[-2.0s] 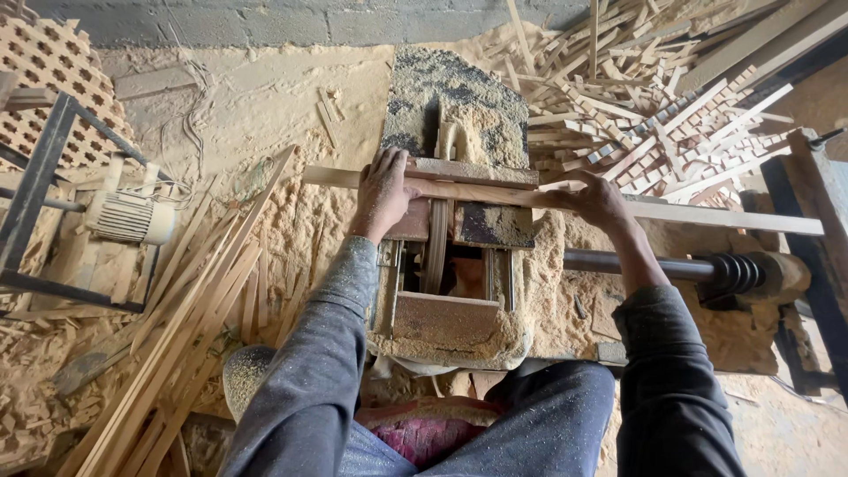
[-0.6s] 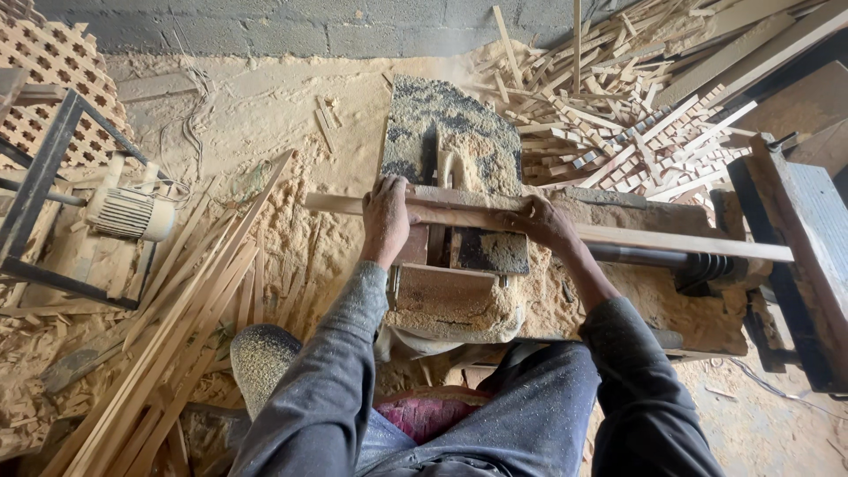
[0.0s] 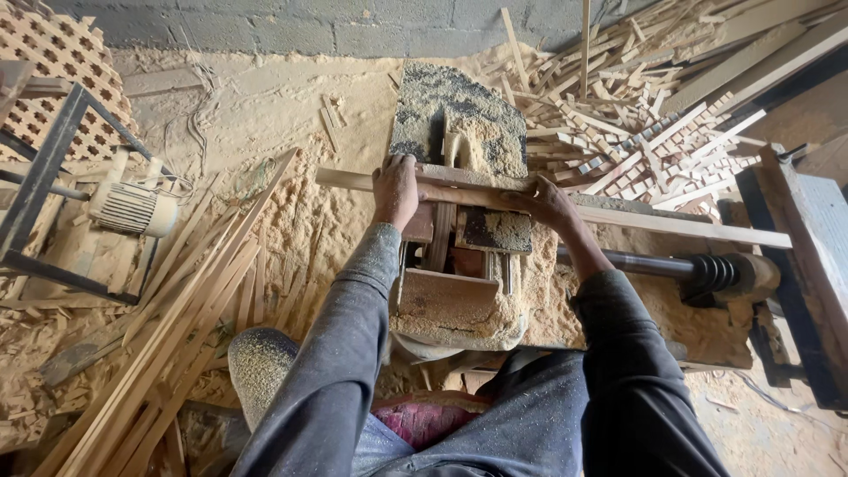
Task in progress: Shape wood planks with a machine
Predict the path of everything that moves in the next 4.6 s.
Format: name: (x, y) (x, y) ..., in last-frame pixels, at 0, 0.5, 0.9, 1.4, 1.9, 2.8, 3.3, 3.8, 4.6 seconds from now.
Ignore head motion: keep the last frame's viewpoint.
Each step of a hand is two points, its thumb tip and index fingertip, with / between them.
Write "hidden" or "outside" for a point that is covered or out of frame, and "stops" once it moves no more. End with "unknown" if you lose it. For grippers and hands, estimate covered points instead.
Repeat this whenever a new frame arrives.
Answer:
notched wooden strip: (554, 209) (555, 248) (573, 194) (586, 203) (589, 221) (591, 240) (587, 231) (588, 205) (612, 209)
sliding saw table with fence: (461, 172) (460, 204) (460, 155) (461, 160) (461, 178) (458, 194) (460, 187) (460, 162) (458, 164)
left hand: (424, 194)/(413, 164) (419, 229)/(406, 193) (431, 183)/(412, 144) (424, 185)/(414, 153) (422, 202)/(412, 170) (418, 218)/(407, 191) (423, 214)/(410, 185) (419, 192)/(410, 159) (425, 192)/(412, 158)
right hand: (504, 196)/(526, 197) (502, 231)/(526, 234) (509, 182)/(530, 174) (508, 192)/(521, 189) (505, 207)/(521, 206) (503, 226)/(524, 227) (504, 220)/(525, 217) (504, 188)/(524, 173) (497, 196)/(520, 195)

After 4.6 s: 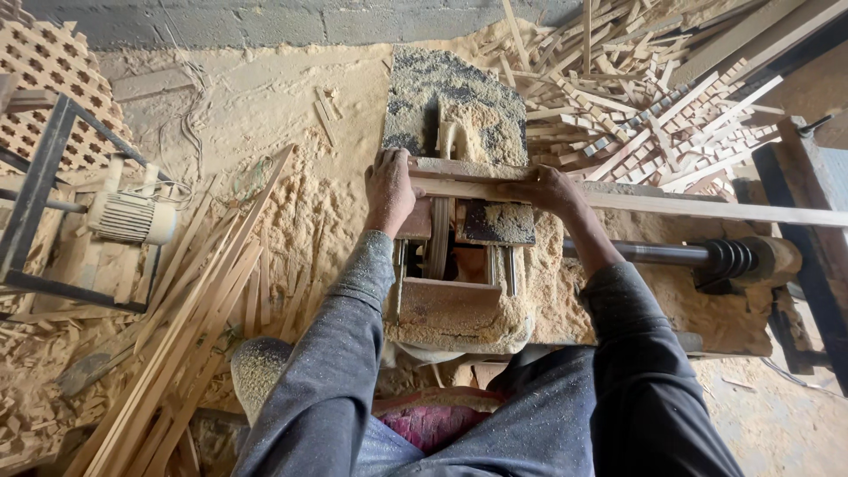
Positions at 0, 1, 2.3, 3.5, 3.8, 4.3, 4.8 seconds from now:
notched wooden strip: (620, 201) (620, 239) (632, 220) (668, 311) (691, 332) (741, 250) (691, 161)
sliding saw table with fence: (456, 162) (457, 198) (455, 174) (449, 201) stops
left hand: (423, 192)/(408, 158) (419, 230)/(401, 191) (412, 193)/(405, 176) (449, 316)/(446, 299) (455, 377)/(456, 347) (529, 426)/(524, 413) (524, 419)/(526, 388)
right hand: (499, 193)/(522, 190) (506, 222)/(529, 222) (495, 204)/(523, 206) (580, 318)/(650, 314) (641, 344)/(632, 342) (648, 359)/(653, 325) (638, 355)/(648, 340)

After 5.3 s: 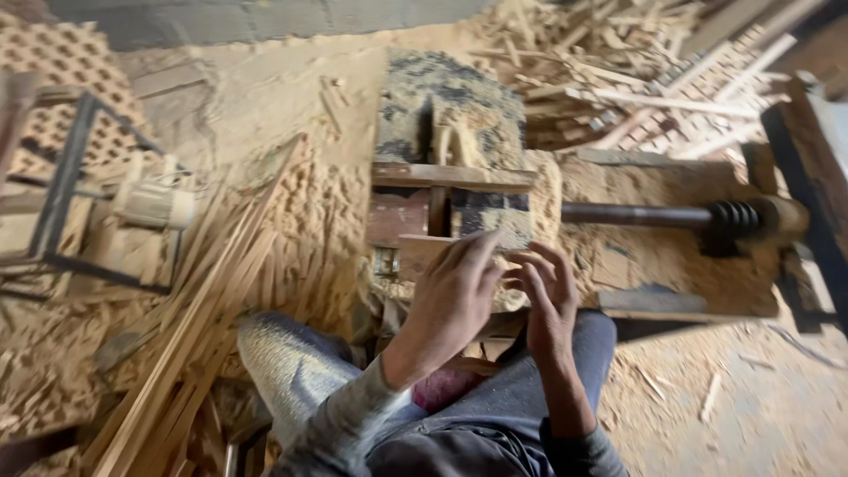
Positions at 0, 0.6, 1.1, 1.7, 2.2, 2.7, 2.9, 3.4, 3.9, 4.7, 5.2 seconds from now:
long plain wooden strip: hidden hidden hidden hidden outside outside outside outside outside (175, 223) (322, 265)
left hand: (497, 271)/(504, 232) (536, 245)/(549, 203) (334, 347)/(324, 309) (310, 368)/(291, 340) (183, 458)/(161, 452) outside outside outside outside (94, 303)/(79, 289) (279, 265)/(278, 251)
right hand: (525, 266)/(530, 242) (531, 300)/(529, 287) (406, 289)/(395, 267) (362, 363)/(352, 355) (406, 379)/(402, 375) (381, 381)/(382, 378) (382, 377)/(383, 373) (381, 378)/(381, 374) (389, 376)/(388, 373) (545, 259)/(539, 266) (636, 298)/(655, 238)

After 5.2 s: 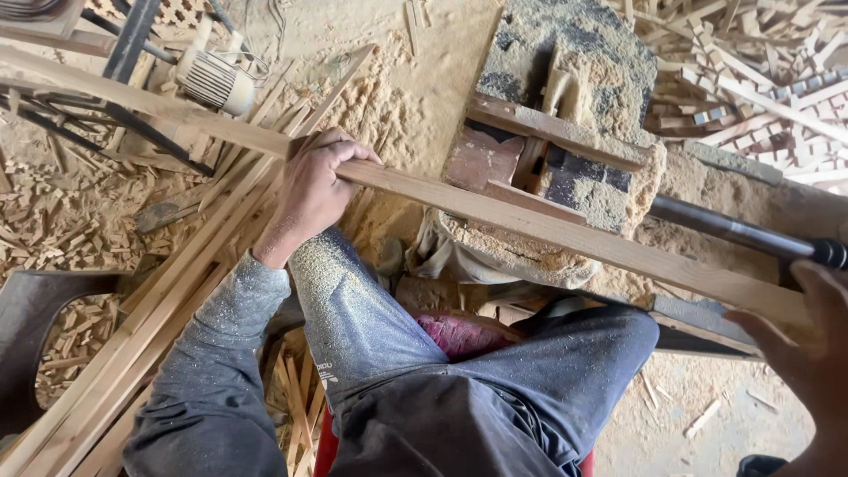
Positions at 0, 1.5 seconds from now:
long plain wooden strip: (424, 191) (544, 120)
left hand: (368, 178)/(373, 162) (453, 104)/(452, 89)
right hand: (742, 320)/(799, 264) (663, 177)/(667, 166)

